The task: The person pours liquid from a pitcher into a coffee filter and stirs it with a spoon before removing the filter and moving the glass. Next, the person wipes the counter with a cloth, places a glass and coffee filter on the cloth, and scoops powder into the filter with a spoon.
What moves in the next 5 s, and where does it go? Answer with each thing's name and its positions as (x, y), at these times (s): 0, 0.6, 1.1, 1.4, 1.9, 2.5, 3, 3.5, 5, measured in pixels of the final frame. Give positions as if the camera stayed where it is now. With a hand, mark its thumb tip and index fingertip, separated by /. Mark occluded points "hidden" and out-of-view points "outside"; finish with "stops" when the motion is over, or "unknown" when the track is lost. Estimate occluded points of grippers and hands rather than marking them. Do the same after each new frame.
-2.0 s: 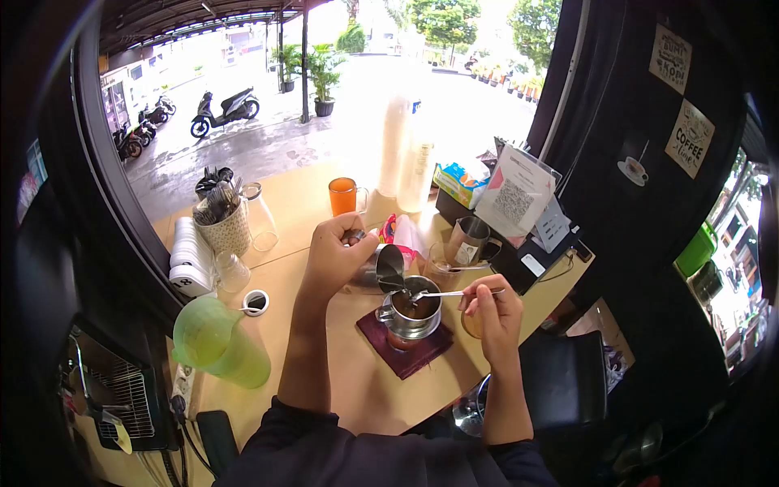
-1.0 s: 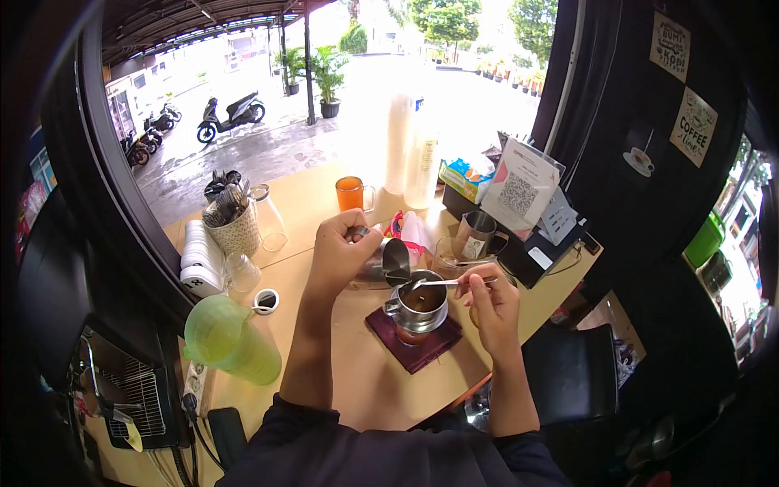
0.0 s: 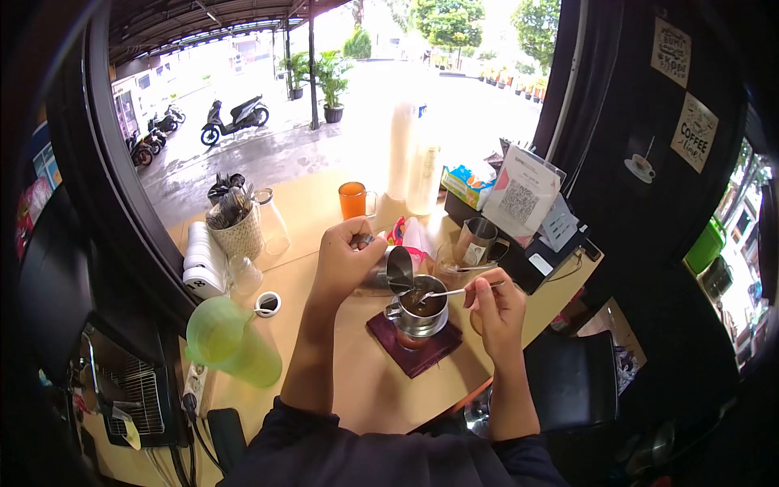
small steel pitcher: (388, 270) (391, 270) (393, 272) (394, 273) (393, 274) (392, 276) (391, 276) (390, 274) (340, 282)

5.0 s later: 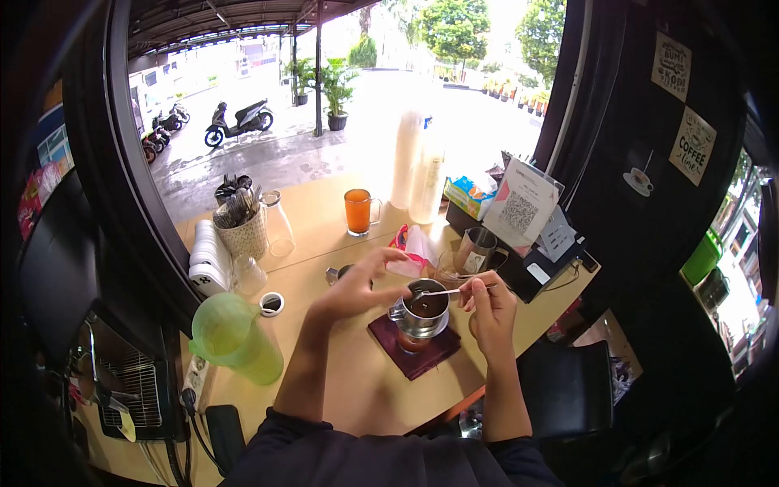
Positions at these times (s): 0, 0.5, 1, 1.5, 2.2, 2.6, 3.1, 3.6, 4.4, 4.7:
left hand: (401, 281)/(400, 254) (426, 325)/(431, 284) (422, 325)/(430, 286) stops

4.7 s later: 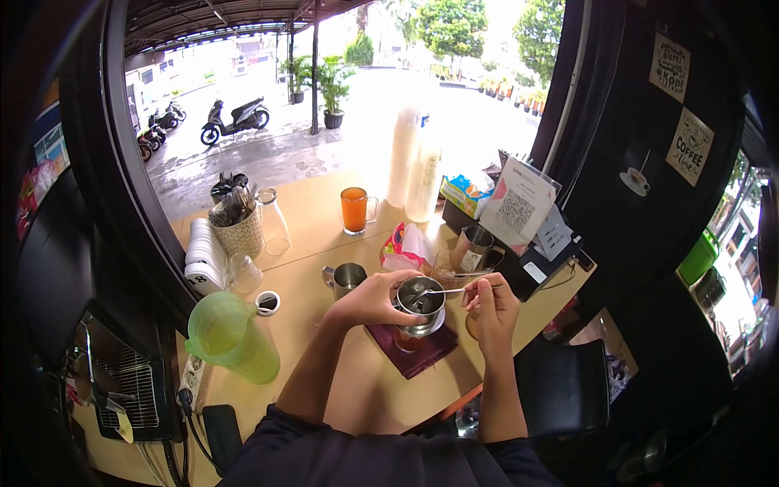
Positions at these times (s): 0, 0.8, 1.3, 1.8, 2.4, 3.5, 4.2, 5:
all-metal spoon: (449, 291) (447, 292) (444, 296) (449, 294) (491, 300) (454, 346) stops
right hand: (479, 280)/(468, 286) (479, 283)/(468, 289) (475, 287)/(465, 293) (486, 287)/(472, 292) (537, 315)/(520, 307) (473, 310)/(481, 303) (473, 263)/(471, 268) (481, 266)/(477, 269)

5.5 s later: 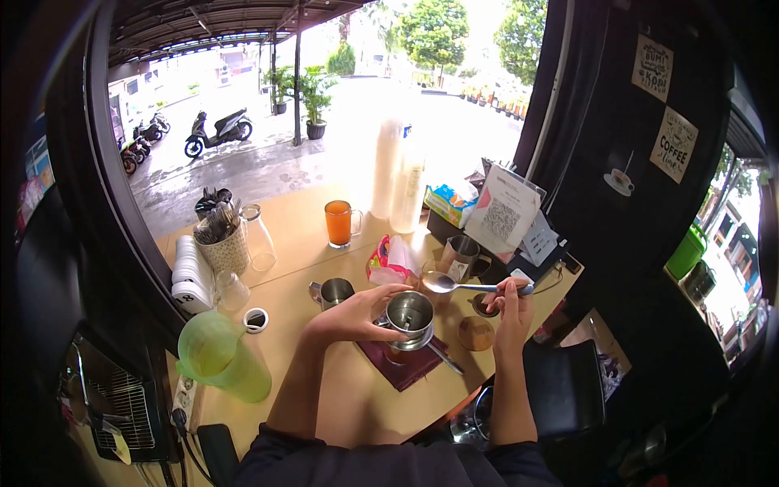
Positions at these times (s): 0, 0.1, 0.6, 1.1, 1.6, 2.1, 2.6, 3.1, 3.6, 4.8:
spoon with dark blue handle: (475, 287) (470, 293) (438, 312) (433, 316) (481, 282) (453, 281) (451, 280) (456, 282) (452, 281) (472, 310)
right hand: (510, 281)/(501, 286) (506, 287)/(496, 291) (461, 321)/(458, 318) (455, 326)/(450, 323) (508, 283)/(500, 285) (464, 266)/(464, 275) (462, 266)/(463, 274) (469, 270)/(468, 276) (464, 269)/(463, 277) (510, 308)/(498, 308)

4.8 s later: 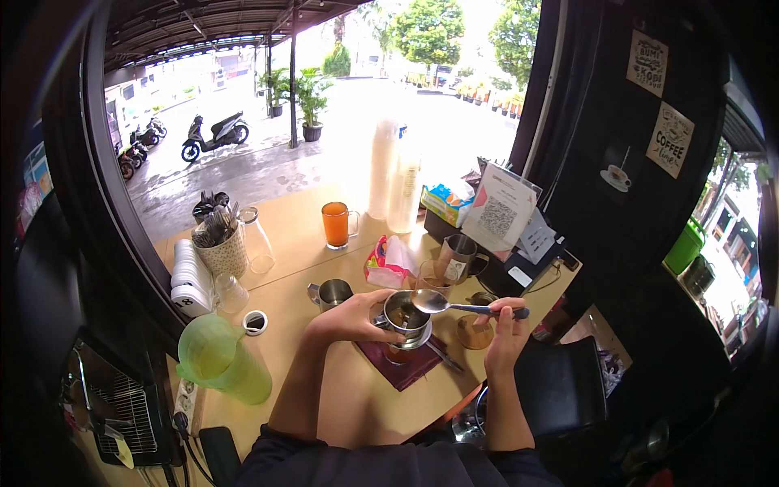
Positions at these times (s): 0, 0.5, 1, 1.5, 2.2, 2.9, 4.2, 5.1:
spoon with dark blue handle: (469, 308) (446, 319) (449, 308) (455, 276) (449, 277) (449, 277) (455, 299) (437, 318)
right hand: (507, 306)/(495, 306) (461, 317)/(457, 315) (484, 305)/(474, 306) (472, 262)/(471, 269) (459, 260)/(461, 269) (463, 263)/(462, 271) (488, 284)/(478, 290) (457, 319)/(452, 319)

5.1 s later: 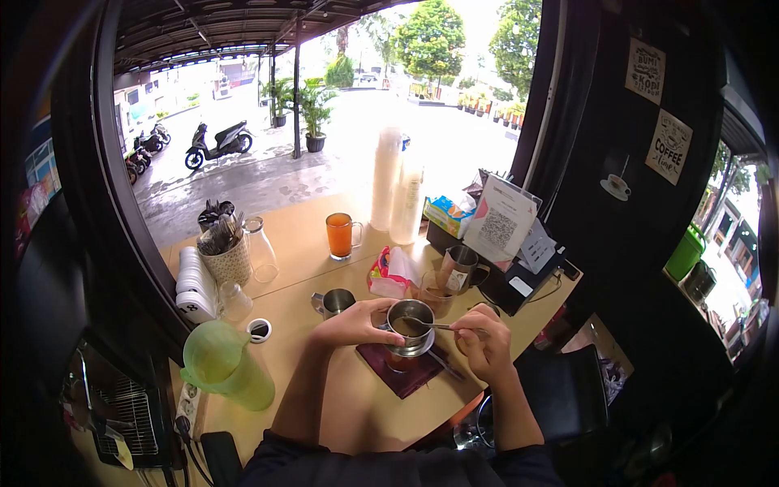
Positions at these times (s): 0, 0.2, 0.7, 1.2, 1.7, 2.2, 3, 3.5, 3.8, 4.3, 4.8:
small steel pitcher: (338, 303) (338, 303) (338, 303) (338, 303) (338, 303) (338, 303) (342, 322) (342, 308) (351, 285) (364, 274) (376, 262)
all-metal spoon: (446, 365) (446, 365) (446, 365) (446, 365) (446, 365) (446, 365) (446, 366) (444, 366) (458, 353) (490, 294) (448, 302)
spoon with dark blue handle: (439, 326) (437, 328) (438, 330) (476, 291) (450, 296) stops
left hand: (403, 343)/(407, 308) (404, 343)/(407, 307) (405, 343)/(408, 308) (404, 342)/(407, 307) (381, 308)/(389, 292) (319, 269)/(318, 269) (316, 298)/(318, 316) (318, 272)/(311, 293) (327, 242)/(318, 268) (349, 242)/(336, 264) (361, 245)/(348, 266)
right hand: (459, 327)/(454, 326) (459, 328)/(454, 328) (457, 332)/(456, 328) (508, 291)/(500, 292) (465, 293)/(462, 291) (466, 339)/(464, 335) (456, 374)/(465, 368) (456, 376)/(464, 377) (476, 354)/(479, 358) (542, 304)/(537, 311) (488, 307)/(493, 307)

